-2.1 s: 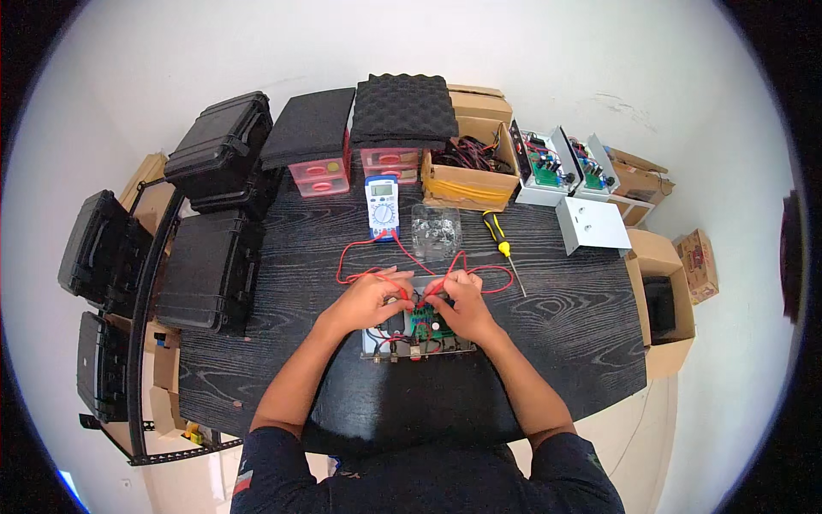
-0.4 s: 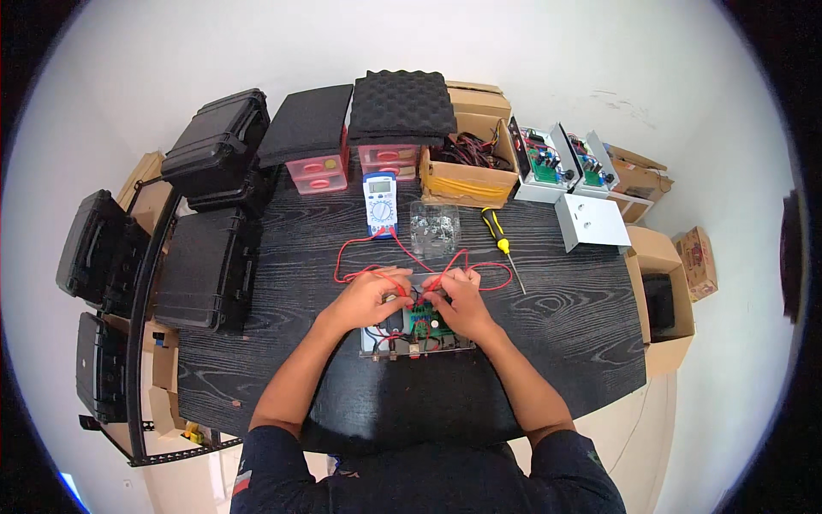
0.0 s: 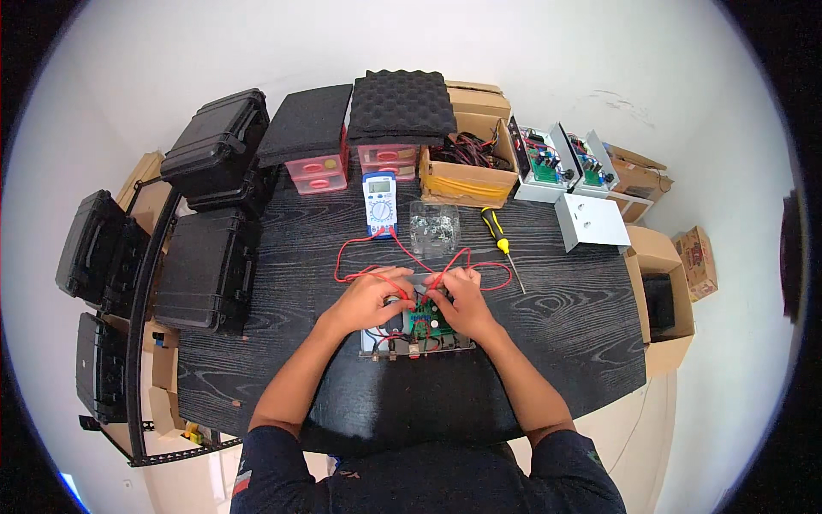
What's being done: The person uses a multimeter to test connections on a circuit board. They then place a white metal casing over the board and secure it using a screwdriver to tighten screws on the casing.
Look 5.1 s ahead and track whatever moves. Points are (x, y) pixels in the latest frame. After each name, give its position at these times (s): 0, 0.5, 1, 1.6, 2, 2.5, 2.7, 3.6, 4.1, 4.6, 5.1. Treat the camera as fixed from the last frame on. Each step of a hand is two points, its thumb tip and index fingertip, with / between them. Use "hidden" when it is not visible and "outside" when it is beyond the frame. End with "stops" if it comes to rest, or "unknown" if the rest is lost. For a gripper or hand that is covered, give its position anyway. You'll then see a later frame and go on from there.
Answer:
left hand: (408, 306)/(410, 299) (409, 312)/(410, 301) (408, 317)/(411, 309) (408, 317)/(411, 308) (409, 315)/(412, 310) (413, 318)/(414, 312) (415, 318)/(415, 311) (415, 317)/(414, 311) (416, 317)/(416, 310) (417, 314)/(416, 309) (405, 316)/(401, 314)

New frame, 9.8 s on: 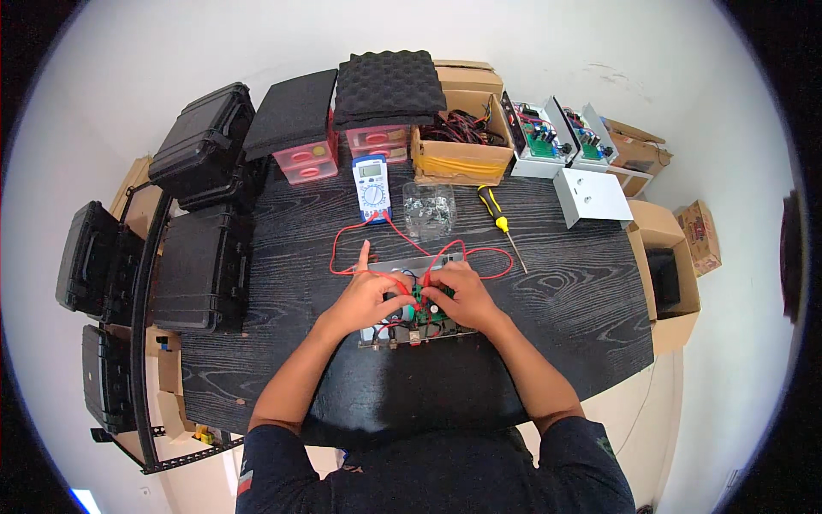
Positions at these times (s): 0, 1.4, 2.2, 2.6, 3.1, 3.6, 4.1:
red multimeter probe: (402, 288) (405, 289) (373, 263) (337, 234) (348, 235) (347, 243) (347, 243)
red multimeter probe: (425, 279) (425, 278) (487, 235) (483, 232) (489, 220) (495, 238) (495, 238)
left hand: (410, 300)/(404, 304) (412, 300)/(411, 300) (378, 257)/(380, 239) (339, 233)/(332, 215) (361, 246)/(345, 219) (372, 254)/(367, 244) (383, 272)/(392, 267)
right hand: (424, 295)/(425, 282) (425, 293)/(422, 279) (481, 243)/(479, 222) (492, 236)/(485, 226) (479, 247)/(484, 219) (481, 243)/(480, 221) (466, 274)/(461, 261)

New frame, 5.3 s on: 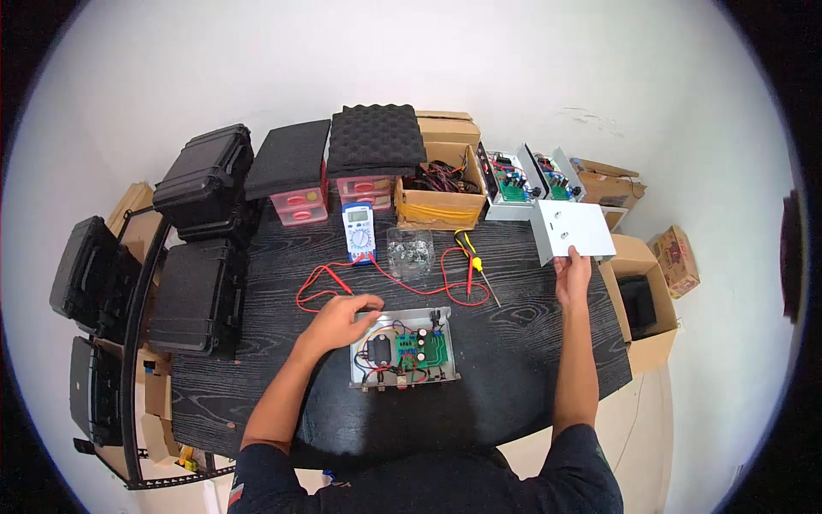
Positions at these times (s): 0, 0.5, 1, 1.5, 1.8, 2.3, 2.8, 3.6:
white metal casing cover: (573, 231) (457, 290) (410, 299) (414, 322) (404, 323) (405, 327) (404, 335) (404, 342)
left hand: (378, 316)/(380, 302) (410, 325)/(406, 302) (348, 305)/(340, 288) (360, 333)/(359, 311) (355, 330)/(351, 315) (358, 336)/(353, 320) (357, 374)/(351, 308) (350, 394)/(354, 314)
right hand: (573, 245)/(574, 240) (448, 341)/(458, 305) (446, 332)/(455, 312) (456, 319)/(460, 292) (450, 318)/(451, 294) (450, 330)/(449, 302) (447, 351)/(447, 302) (465, 387)/(449, 305)

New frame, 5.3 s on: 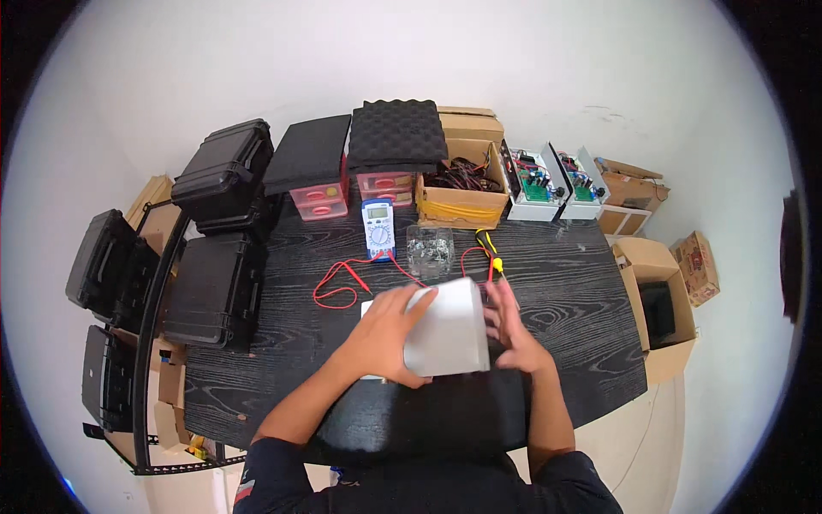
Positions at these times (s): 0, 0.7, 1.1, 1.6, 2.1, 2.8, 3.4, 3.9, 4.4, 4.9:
white metal casing cover: (434, 332) (424, 301) stops
metal chassis with green circuit board: hidden (423, 356) (424, 357) (420, 369) (408, 372) hidden hidden hidden hidden hidden
small dark screw: hidden hidden hidden hidden hidden (448, 312) (426, 341) hidden hidden hidden
left hand: (423, 376)/(433, 290) (424, 361)/(399, 274) (425, 361)/(399, 277) (417, 368)/(397, 272) (420, 353)/(459, 307) stops

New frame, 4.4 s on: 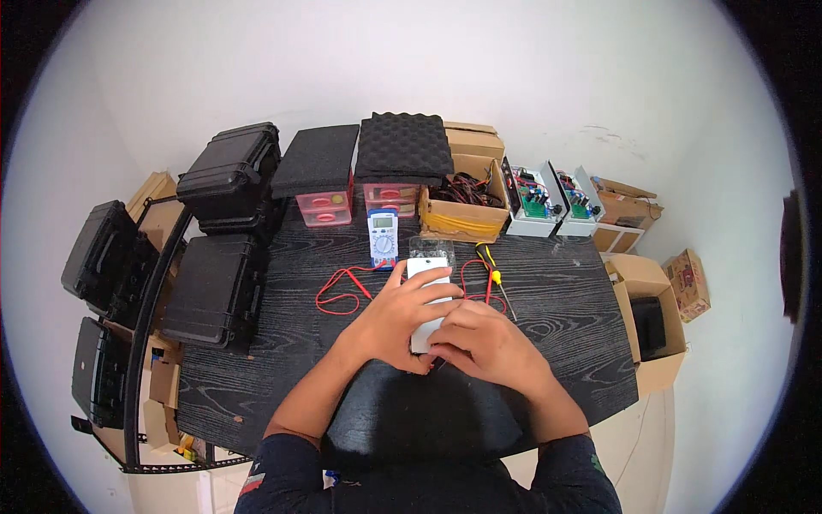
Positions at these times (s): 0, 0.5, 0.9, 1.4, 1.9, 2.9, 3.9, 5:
right hand: (438, 358)/(438, 342) (438, 355)/(437, 341) (436, 355)/(437, 339) (432, 355)/(437, 339) (439, 306)/(453, 305) (432, 259)/(433, 258) (436, 260)/(431, 257) (425, 265)/(434, 256)

